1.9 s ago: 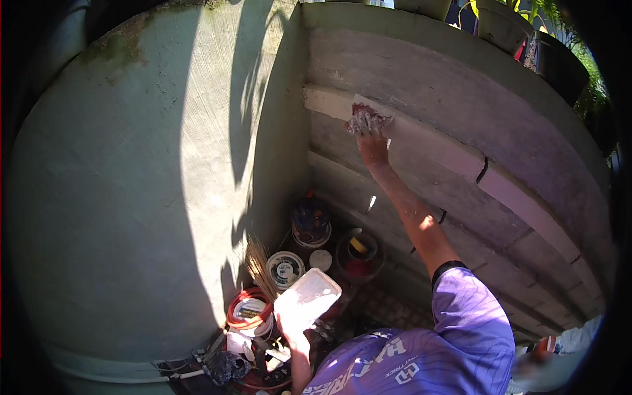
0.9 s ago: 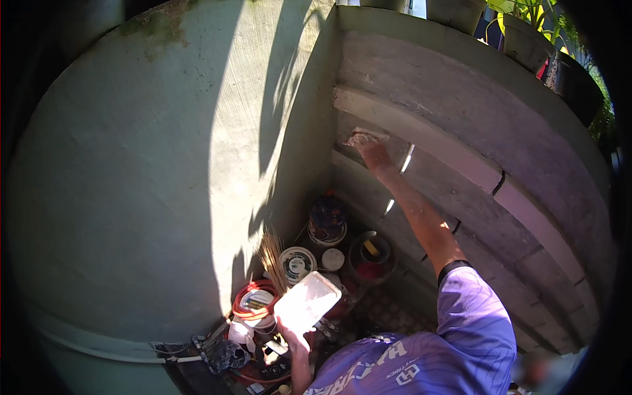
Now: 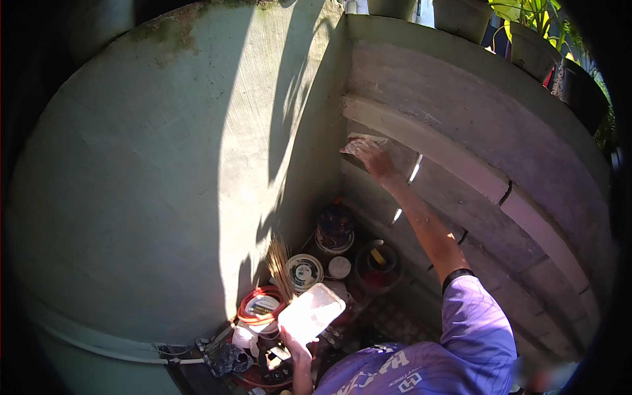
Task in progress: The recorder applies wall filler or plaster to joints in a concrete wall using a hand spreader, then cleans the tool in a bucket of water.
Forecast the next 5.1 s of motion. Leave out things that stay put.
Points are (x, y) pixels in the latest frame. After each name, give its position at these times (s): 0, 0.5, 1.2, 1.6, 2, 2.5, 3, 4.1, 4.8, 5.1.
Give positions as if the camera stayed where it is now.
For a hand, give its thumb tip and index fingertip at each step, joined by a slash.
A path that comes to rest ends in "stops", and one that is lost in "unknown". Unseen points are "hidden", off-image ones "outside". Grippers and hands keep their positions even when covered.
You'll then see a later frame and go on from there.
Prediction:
red plastic spreader: (361, 142) (349, 129) (355, 112) (385, 227) (444, 337) outside outside hidden hidden (540, 381)
white rectangular plastic tray: (311, 313) (300, 317) (298, 324) (331, 319) (403, 330) (483, 375) outside hidden outside (530, 394)
left hand: (278, 327)/(285, 318) (271, 333)/(271, 323) (270, 342)/(269, 331) (295, 328)/(302, 318) (361, 324)/(365, 316) (457, 363)/(456, 355) (502, 388)/(501, 382) outside (521, 394)/(520, 391) (520, 393)/(520, 389)
right hand: (360, 152)/(352, 142) (349, 141)/(340, 134) (340, 124)/(337, 120) (390, 233)/(388, 229) (449, 341)/(451, 336) outside unknown

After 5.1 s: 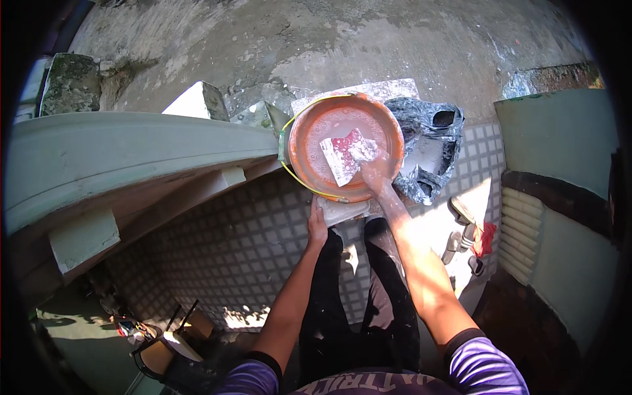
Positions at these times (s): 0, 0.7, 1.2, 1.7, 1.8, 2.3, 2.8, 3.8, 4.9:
red plastic spreader: (345, 155) (348, 165) (350, 171) (341, 177) (337, 170) (345, 168) (342, 154) (340, 149) (345, 152)
left hand: (320, 208)/(315, 195) (333, 170)/(322, 154) (329, 150)/(326, 153) (322, 144)/(319, 144) (325, 144)/(323, 146) (327, 127)/(326, 126) (318, 134)/(320, 149) (337, 149)/(329, 155) (322, 134)/(320, 143)
right hand: (357, 161)/(362, 149) (351, 151)/(352, 156) (344, 163)/(350, 161) (336, 161)/(339, 162) (335, 154)/(333, 148) (343, 146)/(350, 153) (342, 152)/(344, 151) (353, 140)/(356, 139) (349, 148)/(347, 145)

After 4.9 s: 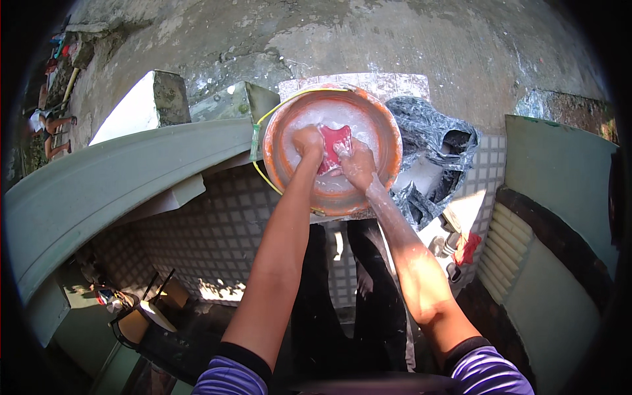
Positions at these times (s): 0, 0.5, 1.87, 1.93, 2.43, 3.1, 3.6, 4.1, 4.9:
red plastic spreader: (334, 147) (339, 157) (330, 153) (331, 149) (328, 152) (317, 154) (331, 158) (313, 146) (339, 147)
left hand: (311, 123)/(308, 132) (331, 132)/(324, 139) (310, 120)/(307, 115) (312, 124)/(310, 120) (323, 144)/(295, 121) (302, 134)/(303, 136) (318, 138)/(307, 134) (312, 150)/(307, 140) (324, 152)/(327, 141)
right hand: (338, 146)/(337, 142) (346, 150)/(346, 146) (343, 143)/(349, 148) (346, 140)/(350, 143) (336, 134)/(339, 132) (335, 143)/(340, 142) (345, 144)/(352, 144) (317, 120)/(320, 116) (334, 132)/(344, 128)

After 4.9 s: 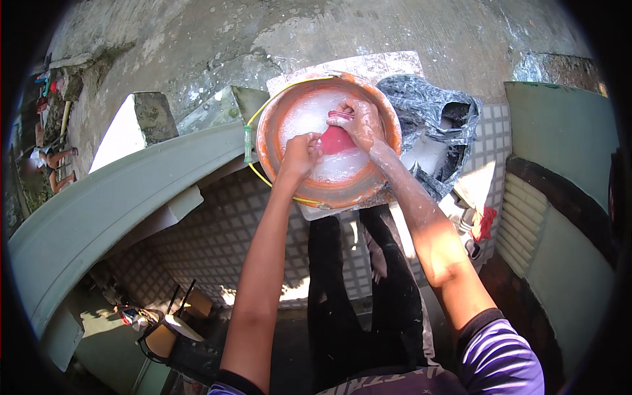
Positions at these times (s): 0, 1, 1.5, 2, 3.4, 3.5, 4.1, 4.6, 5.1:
red plastic spreader: (336, 136) (335, 122) (334, 128) (335, 141) (326, 128) (323, 128) (343, 140) (487, 56) (420, 30)
left hand: (322, 144)/(323, 132) (313, 143)/(323, 132) (310, 150)/(321, 138) (322, 136)/(324, 129) (305, 119)/(316, 126) (302, 115)/(320, 121) (309, 129)/(303, 123) (302, 109)/(303, 91) (310, 87)/(305, 86)
right hand: (328, 122)/(338, 116) (333, 121)/(340, 114) (330, 129)/(338, 124) (337, 121)/(348, 110) (336, 130)/(339, 118) (334, 138)/(338, 125) (355, 141)/(363, 136) (512, 96)/(507, 78) (435, 49)/(435, 53)

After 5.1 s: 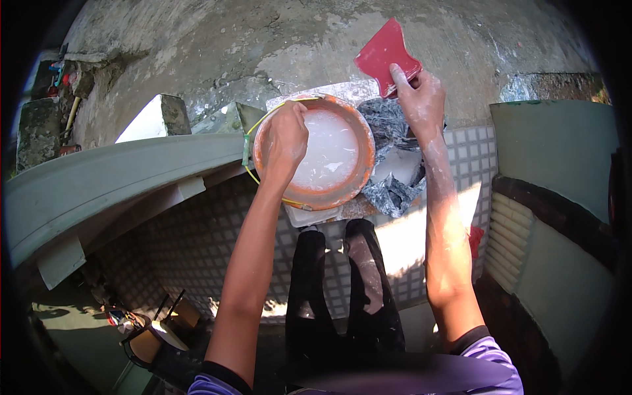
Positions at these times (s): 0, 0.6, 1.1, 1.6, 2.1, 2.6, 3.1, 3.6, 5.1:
red plastic spreader: (387, 57) (423, 26) (335, 142) (358, 131) (341, 136) (336, 155) (397, 139) (344, 149) (341, 169)
left hand: (299, 105)/(296, 105) (259, 73)/(250, 54) (293, 165)/(291, 165) (278, 160)/(283, 171) (294, 161)/(290, 150) (286, 155)/(286, 159) (295, 163)/(299, 150) (287, 173)/(285, 157) (287, 158)/(274, 139)
right hand: (398, 72)/(401, 75) (413, 59)/(404, 58) (343, 163)/(351, 162) (345, 157)/(353, 157) (343, 162)/(350, 159) (346, 167)/(351, 165) (369, 168)/(369, 158) (359, 170)/(362, 166) (350, 192)/(358, 191)

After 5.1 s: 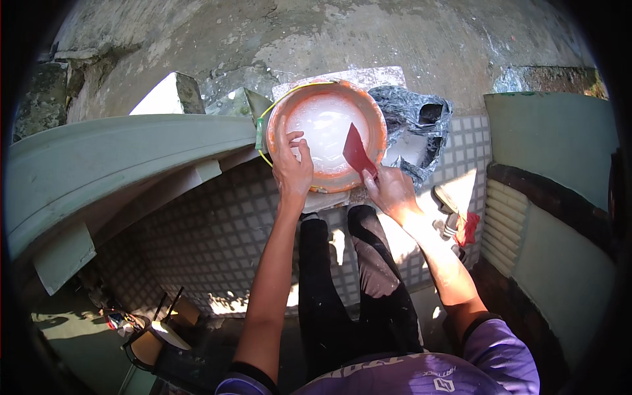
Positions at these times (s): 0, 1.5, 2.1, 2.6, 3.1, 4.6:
red plastic spreader: (357, 151) (352, 213) (332, 204) (329, 282) outside (127, 356)
white rectangular plastic tray: (327, 200) (316, 201) (306, 200) (306, 259) (291, 331) (159, 316)
left hand: (303, 141)/(289, 122) (287, 191)/(291, 185) (283, 202)/(290, 196) (273, 284)/(270, 268) (273, 369)/(267, 357) (147, 344)/(143, 330)
right hand: (366, 174)/(373, 173) (361, 207)/(360, 206) (342, 196)/(341, 189) (343, 268)/(351, 271) outside (136, 362)/(126, 355)

